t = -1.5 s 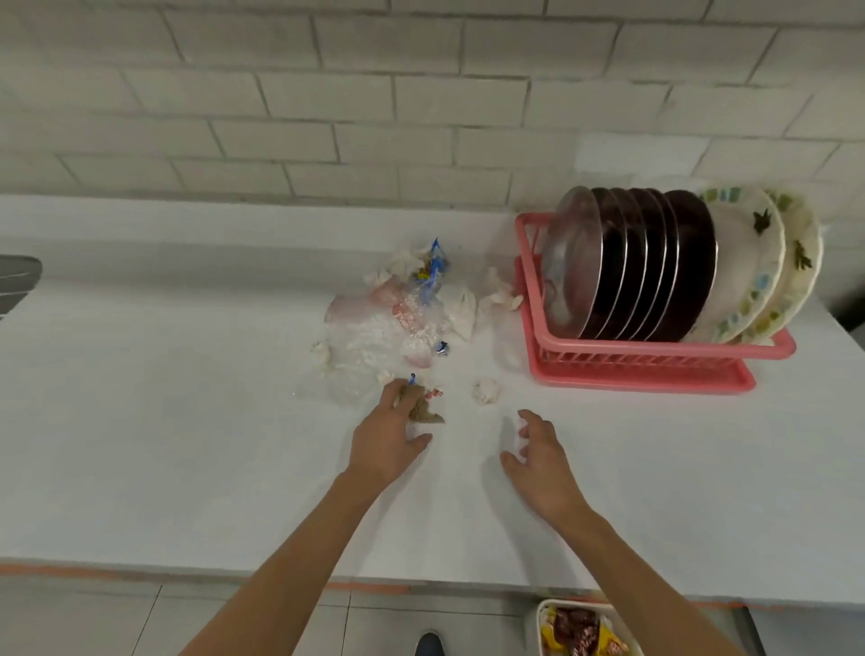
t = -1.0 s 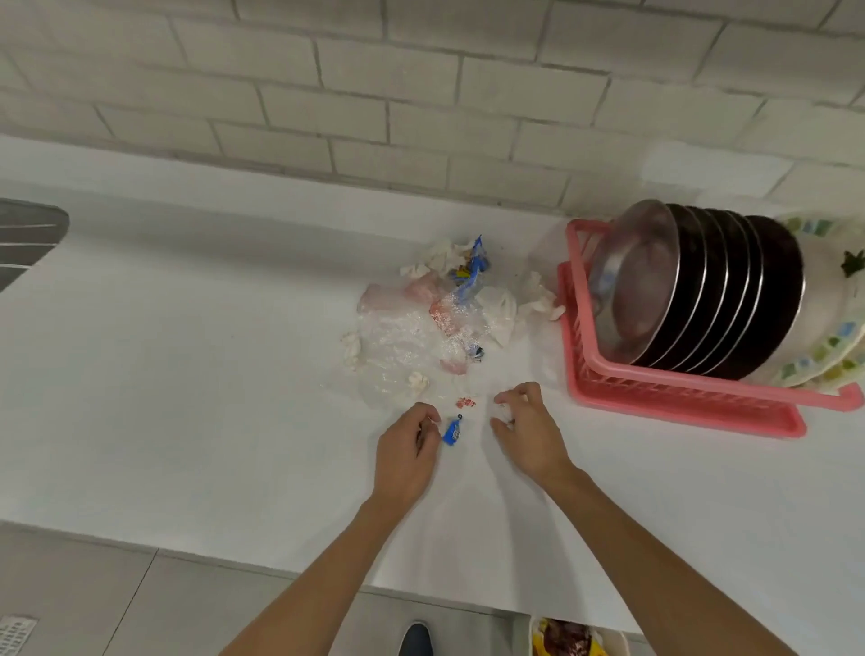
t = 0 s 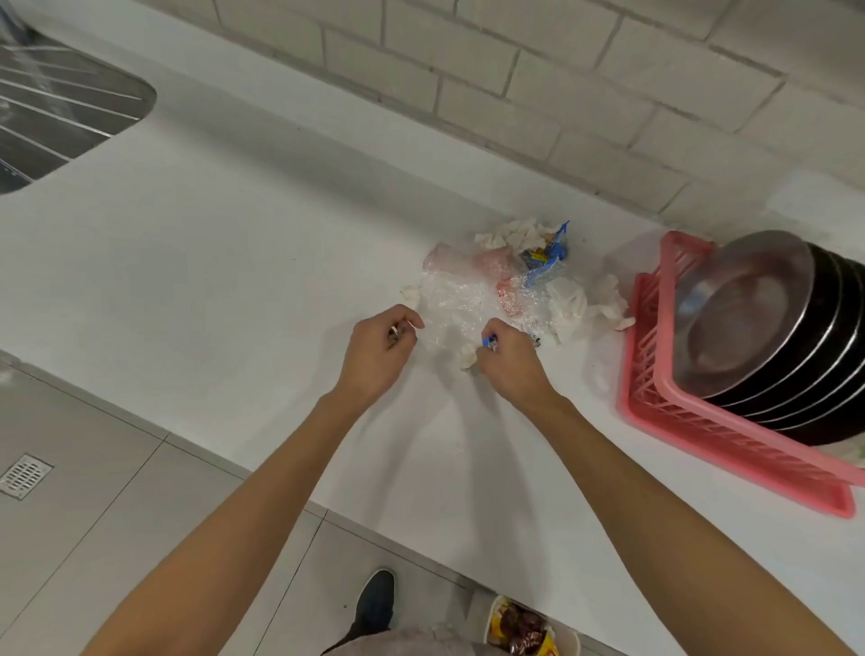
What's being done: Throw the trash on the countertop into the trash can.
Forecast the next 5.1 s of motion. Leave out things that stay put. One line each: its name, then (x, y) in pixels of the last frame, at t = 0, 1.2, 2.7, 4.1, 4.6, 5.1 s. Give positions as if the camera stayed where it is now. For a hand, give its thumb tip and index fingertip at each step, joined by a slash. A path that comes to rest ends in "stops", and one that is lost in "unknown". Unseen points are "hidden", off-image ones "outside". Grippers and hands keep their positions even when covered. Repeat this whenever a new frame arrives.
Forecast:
brown crumpled scrap: (395, 331) (306, 298) (555, 504) hidden hidden (480, 628)
blue and silver candy wrapper: (489, 342) (471, 337) (652, 575) outside outside outside
white tissue ball: hidden hidden hidden outside outside (529, 644)
crumpled white tissue piece: (411, 295) (315, 295) (561, 493) (524, 655) (512, 632) (509, 613)
small white tissue wad: (468, 356) (455, 354) hidden hidden (542, 642) (553, 638)
left hand: (403, 332)/(421, 332) (318, 308)/(323, 306) (572, 507)/(590, 519) outside (519, 638)/(523, 629) outside
right hand: (488, 354)/(486, 351) (483, 350)/(461, 329) (619, 567)/(625, 591) outside outside outside

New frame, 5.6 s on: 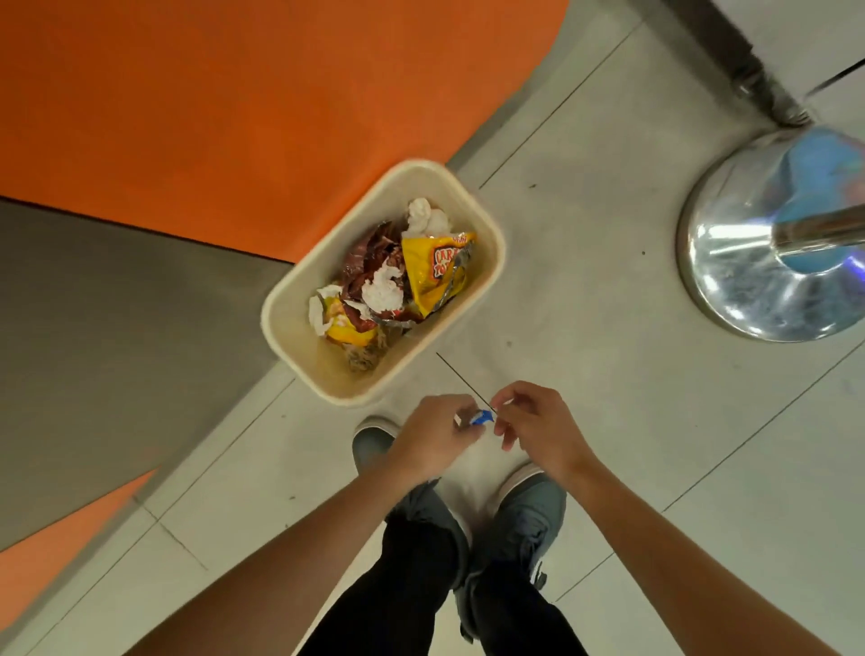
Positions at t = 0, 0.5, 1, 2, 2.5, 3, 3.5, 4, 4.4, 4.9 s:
blue and silver candy wrapper: (478, 418) (332, 329) (336, 324) (336, 324) (336, 324) hidden hidden hidden hidden hidden
left hand: (483, 423)/(475, 422) (357, 338)/(329, 307) unknown
right hand: (512, 411)/(494, 413) (473, 360)/(445, 345) unknown

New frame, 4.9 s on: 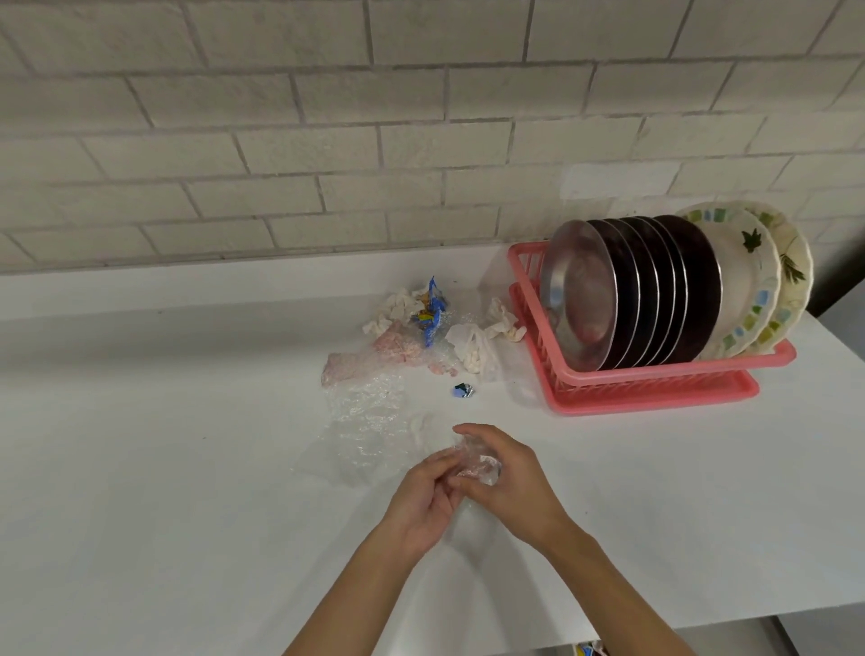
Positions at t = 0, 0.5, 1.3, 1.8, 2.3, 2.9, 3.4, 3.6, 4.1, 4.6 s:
small clear plastic bag with pink stain: (477, 465) (488, 466) (513, 460) (518, 499) (494, 492) (479, 508) (473, 525) (476, 522) (525, 528) outside
white and clear plastic scrap: (430, 430) (430, 430) (430, 430) (436, 440) (440, 460) (434, 476) (438, 495) (433, 500) (491, 514) (837, 643)
left hand: (466, 458)/(479, 452) (470, 467)/(480, 483) (423, 461)/(422, 409) (422, 444)/(433, 438) (419, 454)/(431, 461) (419, 489)/(424, 474) (419, 506)/(422, 474) (421, 480)/(434, 476) (462, 508)/(476, 499) (592, 537)/(606, 528)
right hand: (453, 481)/(452, 430) (465, 464)/(476, 470) (497, 455)/(486, 448) (497, 462)/(530, 507) (494, 470)/(494, 507) (456, 497)/(441, 472) (448, 510)/(429, 491) (452, 506)/(434, 499) (502, 515)/(500, 529) (669, 629)/(658, 638)

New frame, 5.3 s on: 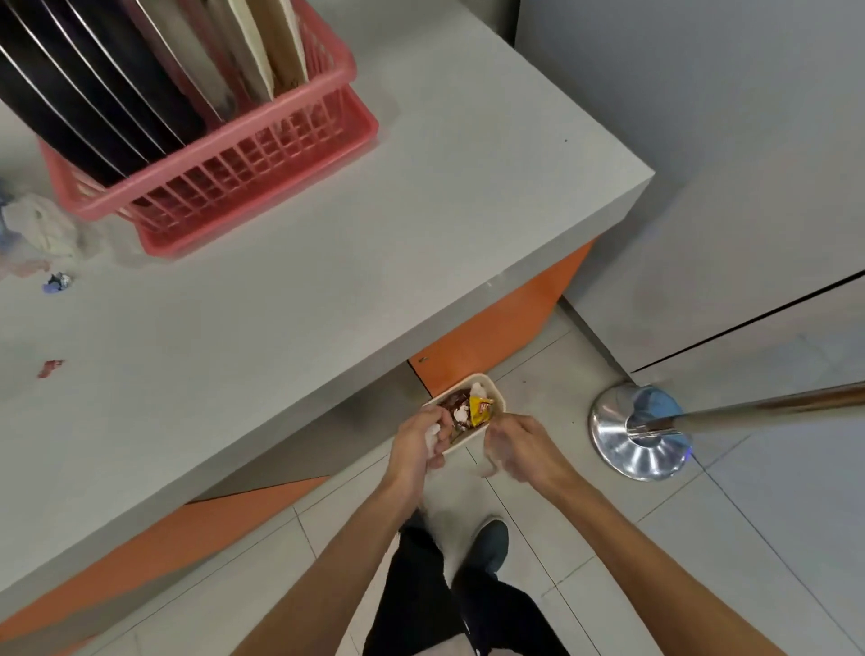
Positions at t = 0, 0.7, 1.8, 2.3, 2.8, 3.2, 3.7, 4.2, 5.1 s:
small clear plastic bag with pink stain: (489, 457) (486, 404) (464, 405) (452, 417) (452, 417) (452, 417) (452, 417) hidden hidden
white and clear plastic scrap: (432, 436) (440, 419) (452, 412) hidden hidden hidden hidden hidden hidden
left hand: (439, 421)/(449, 430) (444, 413)/(451, 412) (456, 408)/(463, 398) (438, 430)/(439, 422) (435, 420)/(433, 414) (447, 426)/(453, 418) (443, 467)/(457, 463) (275, 527)/(292, 515) outside
right hand: (491, 419)/(488, 443) (481, 409)/(486, 400) (457, 429)/(451, 410) (470, 427)/(463, 416) (481, 418)/(472, 408) (483, 423)/(472, 414) (478, 477)/(462, 462) (327, 505)/(308, 495) (47, 372)/(48, 309)

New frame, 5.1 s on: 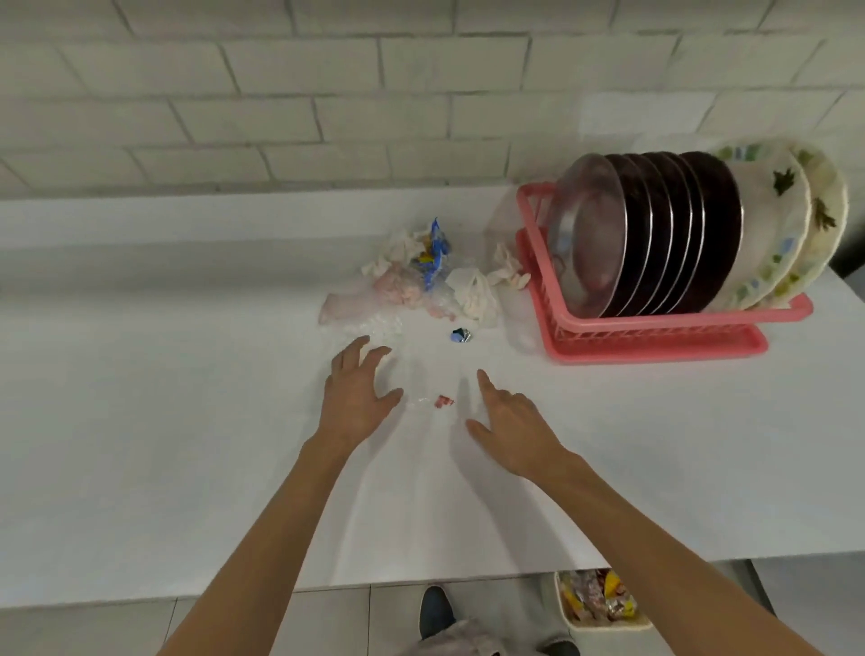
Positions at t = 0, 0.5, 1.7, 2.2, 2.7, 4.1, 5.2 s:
large clear plastic wrapper with red mark: (378, 365) (388, 385) (421, 466) (437, 414) (397, 387) (475, 366) outside
pink-tinted plastic bag: (347, 308) (347, 308) (497, 378) (506, 393) (517, 377) (547, 419) outside
left hand: (400, 391)/(385, 350) (388, 378)/(378, 380) (448, 485)/(449, 411) (398, 402)/(421, 378) (422, 398)/(404, 393) (477, 379)/(473, 374) (802, 649)/outside
right hand: (471, 416)/(485, 366) (488, 408)/(494, 374) (493, 358)/(495, 378) (512, 380)/(509, 357) (506, 399)/(508, 377) (547, 420)/(527, 415) outside

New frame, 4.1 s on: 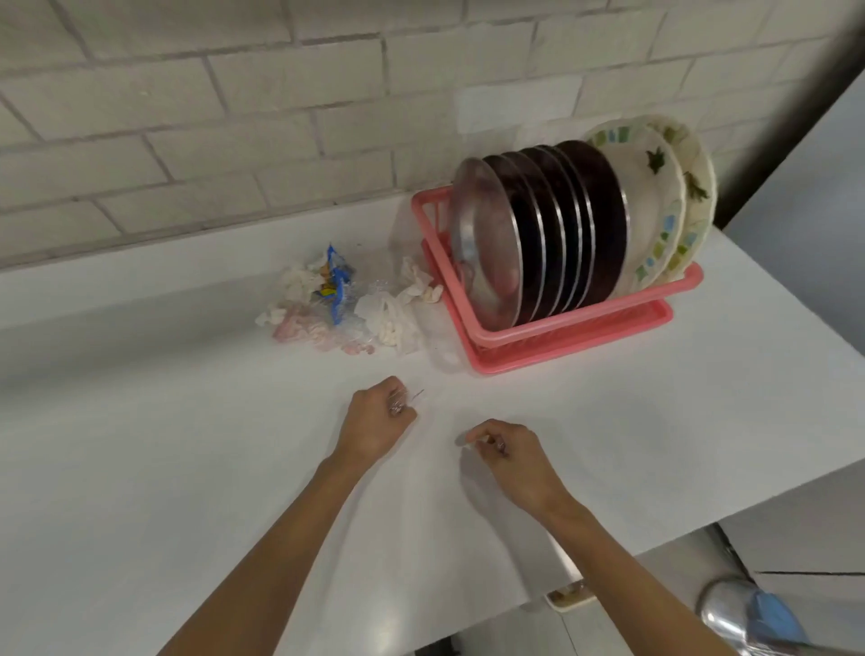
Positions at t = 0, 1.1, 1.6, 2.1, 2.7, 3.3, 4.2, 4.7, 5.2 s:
large clear plastic wrapper with red mark: (399, 402) (741, 623) (670, 589) (594, 570) (556, 562) (563, 560) (574, 560) (569, 558) (592, 561)
pink-tinted plastic bag: (484, 441) outside (759, 631) (665, 610) (603, 564) (606, 573) (608, 574) (616, 564) (632, 568)
left hand: (404, 414)/(398, 412) (754, 610)/(765, 634) (688, 608)/(672, 599) (589, 576)/(592, 568) (564, 568)/(556, 551) (570, 562)/(561, 548) (586, 591)/(586, 586) (564, 579)/(555, 586) (582, 585)/(581, 584)
right hand: (483, 444)/(461, 444) (812, 624)/(804, 638) (740, 630)/(742, 625) (652, 599)/(650, 589) (607, 563)/(596, 553) (600, 577)/(598, 566) (594, 582)/(588, 581) (603, 585)/(592, 582) (616, 588)/(614, 566)

